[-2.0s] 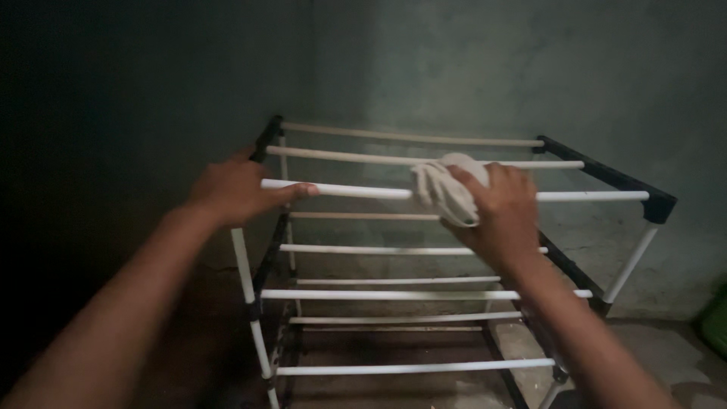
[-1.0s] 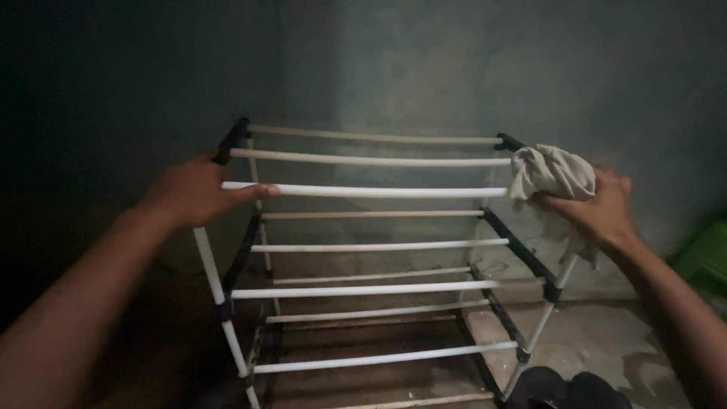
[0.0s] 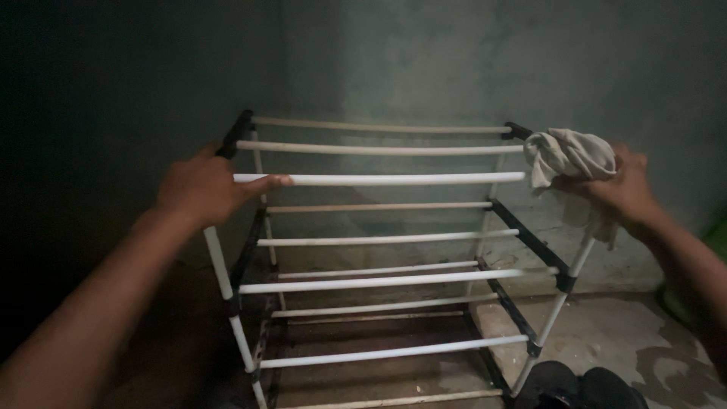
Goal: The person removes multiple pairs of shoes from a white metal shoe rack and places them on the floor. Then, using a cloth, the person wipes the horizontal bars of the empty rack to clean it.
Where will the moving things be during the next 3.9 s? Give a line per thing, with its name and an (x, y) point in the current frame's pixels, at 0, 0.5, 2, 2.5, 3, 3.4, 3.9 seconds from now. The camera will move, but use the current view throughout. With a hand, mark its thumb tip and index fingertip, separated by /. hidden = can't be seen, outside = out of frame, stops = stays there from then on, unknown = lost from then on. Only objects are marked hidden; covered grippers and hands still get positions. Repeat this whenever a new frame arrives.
off-white cleaning cloth: (570, 161) (449, 175) (479, 177) (345, 179) (266, 171) (293, 186) (307, 192)
left hand: (283, 183)/(227, 212) (284, 185)/(230, 198) (288, 190)/(240, 181) (273, 143)/(244, 163) (278, 143)/(237, 165) (278, 164)/(244, 172) (280, 182)/(291, 149)
right hand: (559, 185)/(576, 156) (443, 204)/(451, 151) (467, 206)/(482, 162) (333, 205)/(345, 157) (254, 208)/(272, 175) (354, 187)/(368, 139) (546, 165)/(563, 203)

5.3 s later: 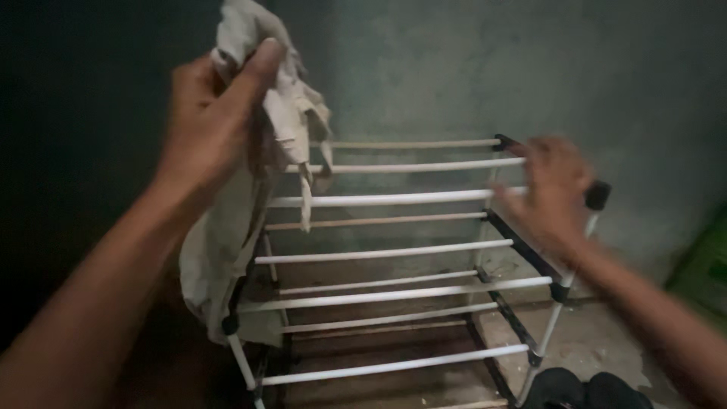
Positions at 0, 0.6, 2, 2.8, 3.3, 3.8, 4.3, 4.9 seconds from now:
off-white cleaning cloth: (264, 148) (268, 181) (218, 209) (221, 229) (222, 236) (229, 245) (196, 226) (237, 230)
left hand: (273, 57)/(280, 96) (144, 71)/(229, 113) (228, 177)/(216, 165) (256, 179)/(247, 171) (257, 181)/(251, 169) (248, 168)/(244, 157) (262, 183)/(252, 179) (266, 149)/(259, 153)
right hand: (490, 189)/(511, 146) (373, 229)/(361, 217) (547, 176)/(561, 174) (566, 172)/(566, 167) (555, 163)/(558, 180) (440, 183)/(457, 215) (437, 181)/(450, 210) (442, 180)/(456, 209)

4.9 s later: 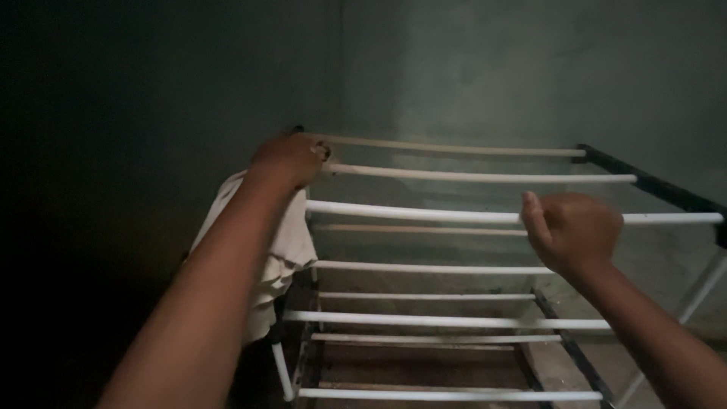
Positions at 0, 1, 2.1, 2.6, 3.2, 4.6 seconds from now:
off-white cleaning cloth: (284, 239) (282, 252) (278, 244) (273, 251) (279, 227) (286, 222)
left hand: (320, 150)/(311, 154) (307, 185)/(294, 178) (297, 181)/(298, 160) (301, 183)/(292, 169) (315, 146)/(304, 143) (308, 148)/(310, 131)

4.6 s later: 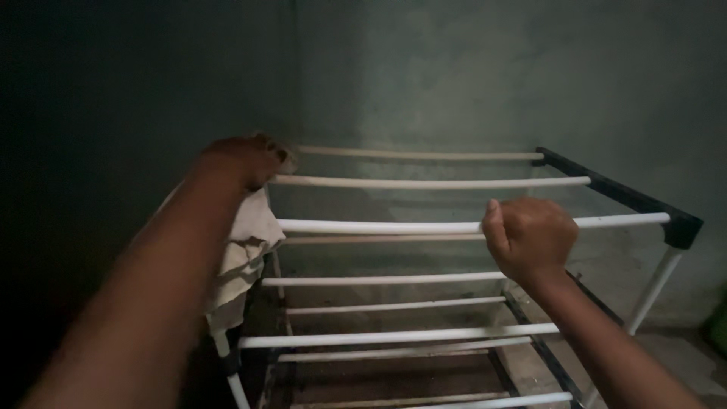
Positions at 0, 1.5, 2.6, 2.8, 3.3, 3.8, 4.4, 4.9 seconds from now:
off-white cleaning cloth: (247, 236) (241, 239) (268, 267) (337, 257) (415, 280) (393, 279) (599, 273) (440, 291)
left hand: (267, 158)/(270, 139) (284, 147)/(277, 149) (386, 206)/(361, 213) (447, 202)/(422, 210) (442, 194)/(446, 194) (284, 243)/(254, 226) (291, 241)/(252, 219) (295, 246)/(250, 234)
right hand: (493, 202)/(498, 234) (501, 202)/(505, 231) (496, 208)/(507, 243) (496, 206)/(503, 238) (411, 268)/(445, 186) (404, 241)/(385, 212) (614, 249)/(626, 205) (435, 254)/(438, 220)

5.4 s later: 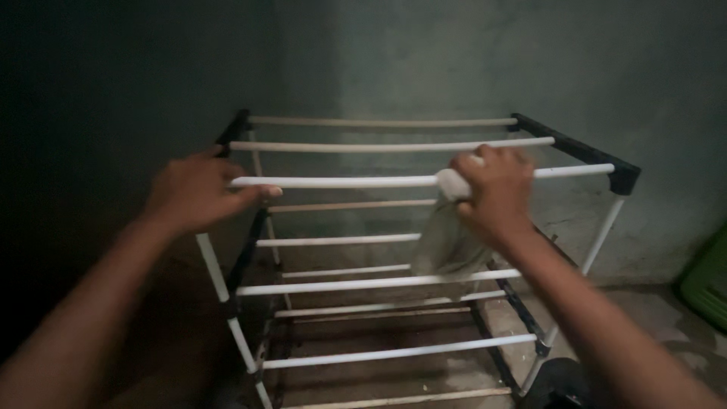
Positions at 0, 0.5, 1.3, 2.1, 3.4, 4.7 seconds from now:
off-white cleaning cloth: (450, 227) (595, 187) (656, 193) (525, 132) (632, 214) (571, 184)
left hand: (276, 193)/(237, 188) (278, 191)/(238, 188) (291, 191)/(248, 179) (299, 182)/(242, 187) (289, 188)/(233, 175) (298, 183)/(235, 191)
right hand: (461, 195)/(456, 169) (655, 160)/(651, 134) (570, 139)/(588, 142) (516, 127)/(518, 117) (614, 150)/(619, 147) (532, 136)/(539, 139)

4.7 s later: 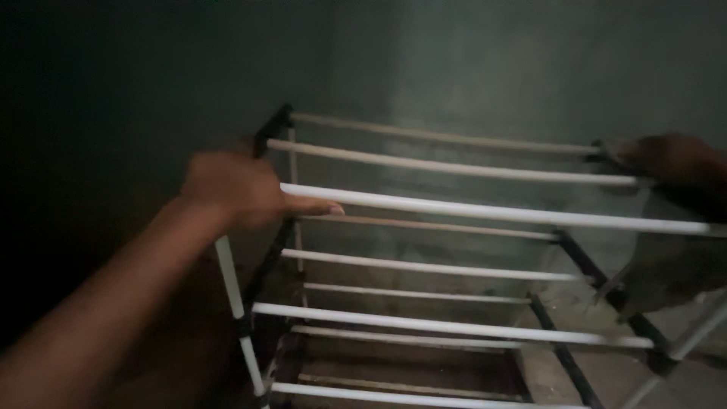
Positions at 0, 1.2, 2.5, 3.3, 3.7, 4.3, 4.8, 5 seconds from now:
off-white cleaning cloth: (665, 239) (286, 238) (397, 243) (417, 248) (474, 253) (455, 252) (576, 265) (607, 268)
left hand: (330, 216)/(258, 217) (336, 240)/(282, 172) (330, 234)/(266, 173) (326, 233)/(268, 181) (324, 231)/(258, 181) (322, 230)/(254, 181) (323, 224)/(253, 174) (330, 224)/(259, 167)
right hand: (617, 173)/(624, 177) (295, 187)/(290, 141) (372, 194)/(383, 150) (407, 197)/(406, 170) (448, 198)/(447, 175) (446, 201)/(441, 174) (585, 204)/(588, 184) (614, 214)/(614, 178)

